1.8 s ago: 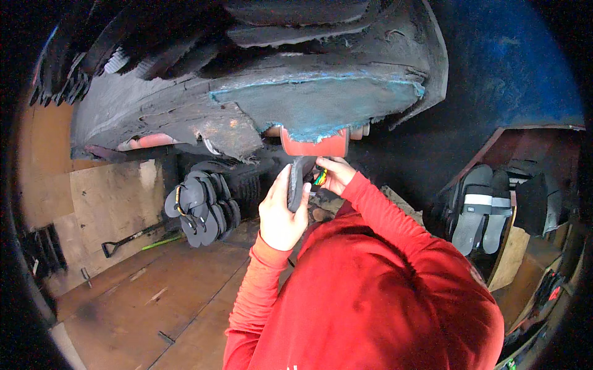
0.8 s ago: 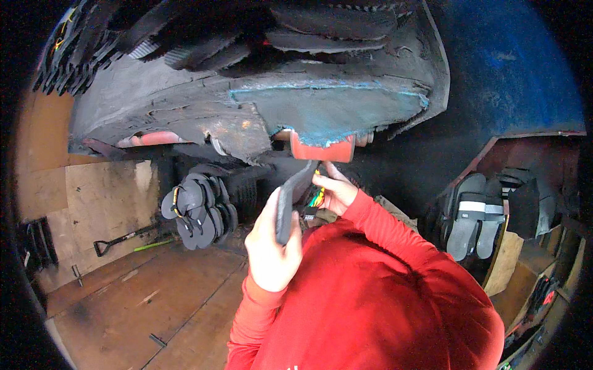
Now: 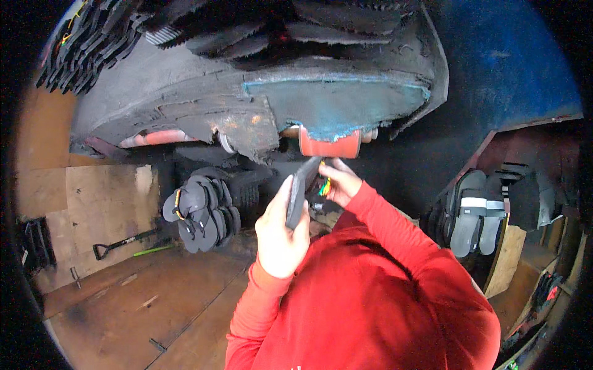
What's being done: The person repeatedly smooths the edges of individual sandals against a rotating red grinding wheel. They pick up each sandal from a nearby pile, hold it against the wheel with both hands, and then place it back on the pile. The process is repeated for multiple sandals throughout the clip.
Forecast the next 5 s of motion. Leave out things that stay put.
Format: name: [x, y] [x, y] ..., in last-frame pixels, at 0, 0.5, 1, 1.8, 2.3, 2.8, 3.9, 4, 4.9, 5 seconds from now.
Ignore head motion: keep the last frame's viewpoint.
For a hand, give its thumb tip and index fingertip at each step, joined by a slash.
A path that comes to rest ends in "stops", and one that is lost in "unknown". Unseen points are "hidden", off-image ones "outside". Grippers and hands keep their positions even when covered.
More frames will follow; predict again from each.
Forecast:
black flip-flop with multicolored strap: [303, 187] [303, 212] [306, 216] [311, 213] [320, 186] [322, 172] [321, 179] [321, 182] [307, 180] [303, 187]
left hand: [302, 209]/[289, 179] [292, 258]/[280, 223] [292, 264]/[282, 239] [325, 175]/[324, 168] [331, 182]/[313, 164] [330, 166]/[313, 175] [328, 187]/[318, 168] [321, 194]/[311, 175] [310, 182]/[304, 171] [306, 194]/[299, 180]
right hand: [318, 166]/[314, 155] [315, 189]/[319, 163] [318, 200]/[315, 160] [316, 202]/[312, 171] [319, 206]/[320, 168] [312, 202]/[311, 175] [324, 191]/[322, 172] [325, 201]/[321, 183] [327, 173]/[321, 162] [322, 178]/[318, 163]

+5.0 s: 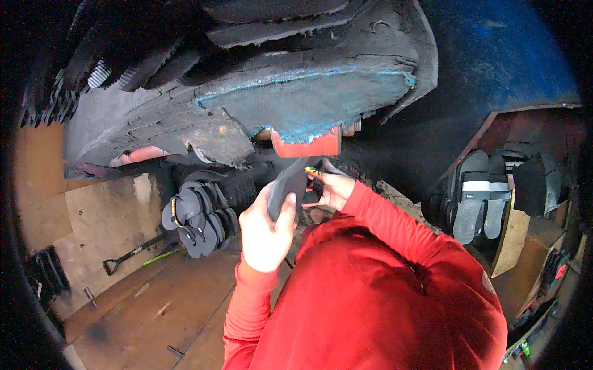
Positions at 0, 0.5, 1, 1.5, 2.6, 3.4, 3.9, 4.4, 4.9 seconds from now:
black flip-flop with multicolored strap: [290, 187] [306, 168] [284, 216] [293, 209] [310, 206] [320, 202] [303, 186] [312, 208] [301, 180]
left hand: [290, 198]/[282, 183] [306, 170]/[301, 159] [277, 235]/[266, 213] [288, 246]/[277, 226] [320, 213]/[296, 171] [325, 194]/[308, 159] [308, 190]/[298, 171] [314, 164]/[310, 153] [310, 185]/[297, 165]
right hand: [311, 173]/[306, 156] [323, 161]/[314, 159] [304, 188]/[302, 172] [312, 182]/[324, 156] [310, 183]/[308, 153] [318, 171]/[313, 149] [311, 227]/[306, 165] [306, 206]/[302, 162] [304, 207]/[302, 168]

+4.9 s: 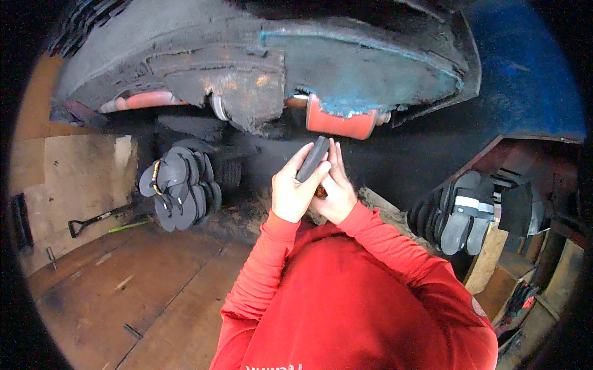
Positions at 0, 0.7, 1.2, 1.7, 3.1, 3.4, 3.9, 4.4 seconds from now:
black flip-flop with multicolored strap: [312, 161] [318, 157] [322, 153] [315, 156] hidden hidden hidden hidden
left hand: [322, 167]/[309, 145] [331, 150]/[314, 153] [332, 152]/[320, 144] [324, 156]/[313, 145] [137, 223]/[151, 219] [140, 234]/[152, 232] [153, 200]/[156, 205] [150, 178]/[147, 184]
right hand: [305, 192]/[315, 150] [315, 199]/[315, 152] [313, 191]/[318, 150] [304, 206]/[314, 156] unknown

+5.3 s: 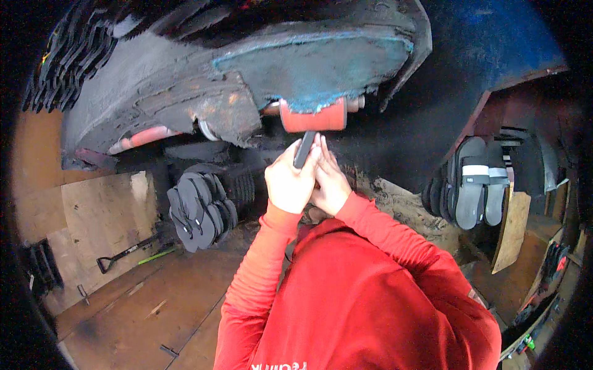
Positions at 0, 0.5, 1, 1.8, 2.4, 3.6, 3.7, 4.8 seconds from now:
black flip-flop with multicolored strap: [305, 151] [300, 163] [306, 154] [292, 168] [307, 158] [300, 162] [300, 165] [300, 195]
left hand: [317, 149]/[304, 139] [310, 169]/[291, 153] [314, 154]/[297, 143] [297, 192]/[277, 162] [304, 185]/[291, 147] [294, 194]/[284, 150] [293, 193]/[282, 150] [292, 251]/[283, 208]
right hand: [305, 184]/[305, 147] [301, 188]/[296, 165] [306, 183]/[301, 158] [309, 146]/[293, 146] [314, 143]/[313, 144] [315, 142]/[312, 133] [316, 141]/[314, 132] [317, 167]/[325, 132]

